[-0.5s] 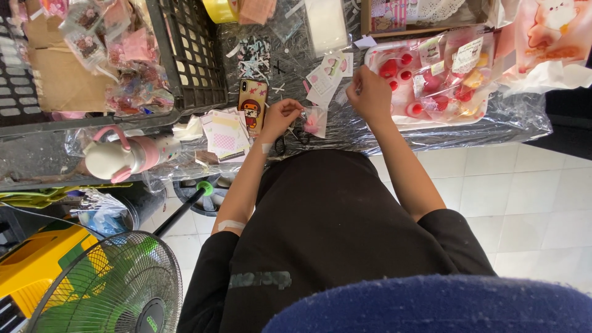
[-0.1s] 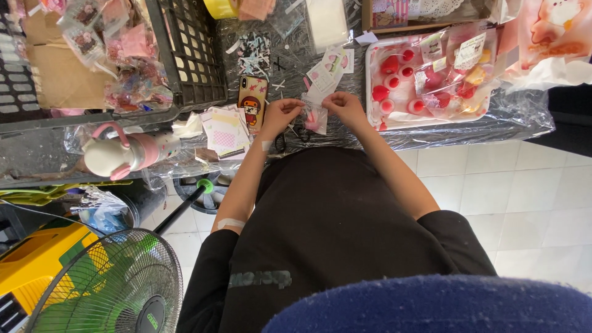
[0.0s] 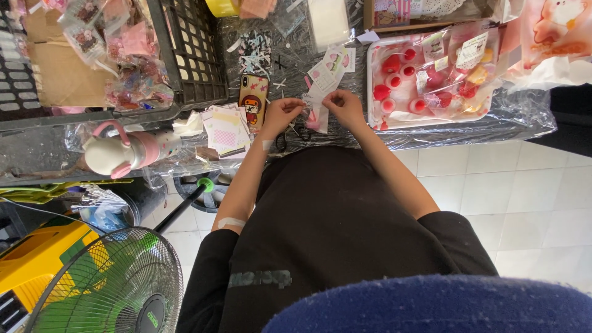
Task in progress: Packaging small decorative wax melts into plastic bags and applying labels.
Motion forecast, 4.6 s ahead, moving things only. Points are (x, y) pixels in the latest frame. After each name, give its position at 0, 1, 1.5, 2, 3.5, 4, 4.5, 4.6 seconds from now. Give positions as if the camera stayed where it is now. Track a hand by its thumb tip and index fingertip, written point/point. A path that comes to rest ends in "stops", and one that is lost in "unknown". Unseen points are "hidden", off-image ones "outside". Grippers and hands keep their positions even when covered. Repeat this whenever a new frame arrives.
right hand: (325, 103)/(329, 101) (324, 104)/(328, 102) (327, 105)/(328, 101) (330, 104)/(329, 98) (328, 94)/(330, 88) stops

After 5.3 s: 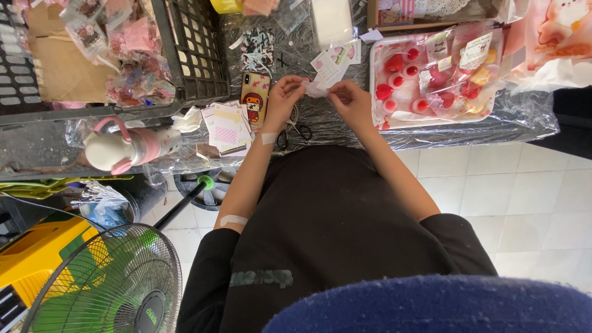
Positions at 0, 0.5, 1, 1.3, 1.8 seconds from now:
small clear plastic bag with pink wax melt: (315, 90) (315, 92) (313, 94) (313, 95) (297, 100)
left hand: (303, 88)/(302, 81) (303, 92)/(299, 81) (302, 92)/(297, 79) (301, 92)/(295, 80) (295, 97)/(292, 91)
right hand: (329, 95)/(333, 91) (329, 95)/(332, 88) (328, 100)/(331, 92) (326, 102)/(330, 93) (309, 110)/(314, 104)

